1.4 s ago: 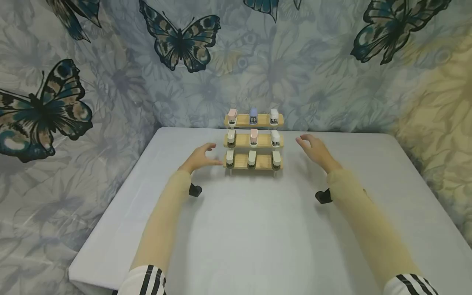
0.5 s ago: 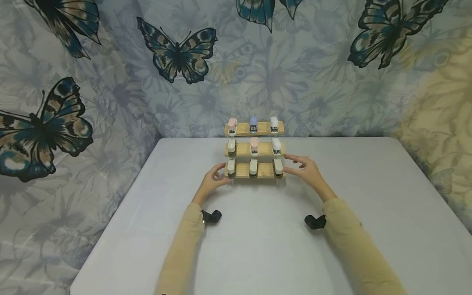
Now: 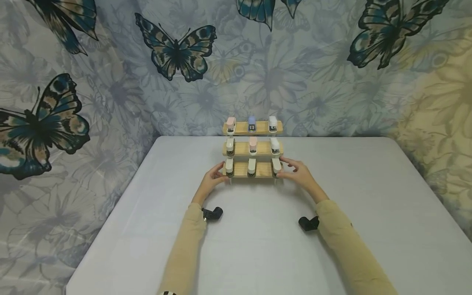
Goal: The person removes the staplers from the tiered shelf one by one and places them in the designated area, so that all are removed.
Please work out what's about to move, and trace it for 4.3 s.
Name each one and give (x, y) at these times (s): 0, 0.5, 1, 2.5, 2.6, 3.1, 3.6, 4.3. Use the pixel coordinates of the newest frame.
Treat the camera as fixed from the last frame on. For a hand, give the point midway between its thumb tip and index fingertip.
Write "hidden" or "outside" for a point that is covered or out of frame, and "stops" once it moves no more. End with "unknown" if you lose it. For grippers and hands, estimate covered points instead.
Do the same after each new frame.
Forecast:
cream and olive mini stapler: (277, 166) (277, 166) (277, 167) (279, 166) (281, 166) (289, 168) (293, 172) (294, 176)
right hand: (285, 166) (284, 167) (283, 166) (288, 166) (289, 166) (297, 168) (300, 171) (301, 175)

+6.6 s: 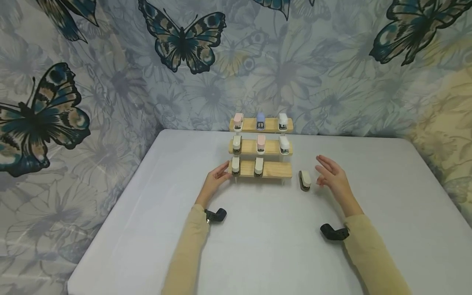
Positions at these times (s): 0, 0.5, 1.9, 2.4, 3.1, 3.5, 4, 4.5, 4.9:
right hand: (324, 162) (295, 164) (268, 166) (268, 166) (267, 166) (267, 168) (268, 169) (269, 169) (272, 170)

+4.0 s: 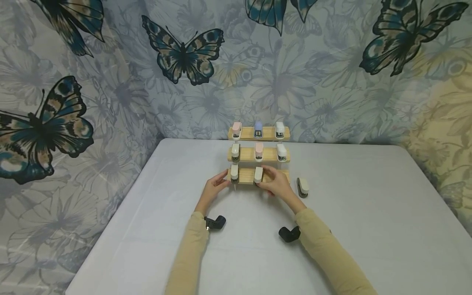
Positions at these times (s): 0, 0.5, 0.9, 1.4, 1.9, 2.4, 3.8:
cream and olive mini stapler: (258, 175) (260, 176) (264, 177) (267, 179) (272, 180) (282, 181) (312, 181)
right hand: (266, 175) (267, 175) (270, 176) (275, 178) (280, 180) (290, 181) (320, 179)

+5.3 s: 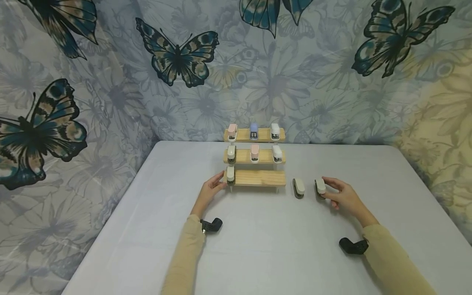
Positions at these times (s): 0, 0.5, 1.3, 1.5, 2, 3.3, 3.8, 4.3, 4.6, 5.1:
right hand: (329, 186) (328, 187) (329, 187) (329, 187) (330, 188) (329, 189) (329, 188) (334, 182) (341, 172) (331, 166)

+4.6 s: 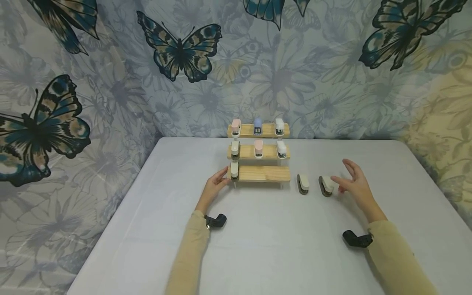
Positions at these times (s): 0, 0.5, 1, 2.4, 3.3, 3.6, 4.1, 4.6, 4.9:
right hand: (346, 168) (336, 162) (329, 155) (284, 161) (261, 174) (257, 176) (253, 175) (248, 173) (245, 170)

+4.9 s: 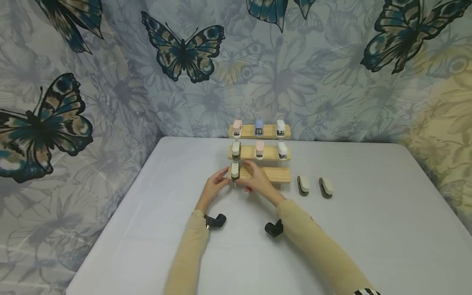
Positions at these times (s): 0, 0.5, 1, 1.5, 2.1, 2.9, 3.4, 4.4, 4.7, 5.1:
cream and olive mini stapler: (235, 171) (235, 171) (235, 170) (234, 171) (236, 176) (247, 175) (255, 175) (273, 177) (279, 176) (292, 176)
right hand: (246, 171) (243, 170) (242, 171) (241, 170) (243, 176) (254, 175) (262, 176) (281, 176) (289, 176) (301, 173)

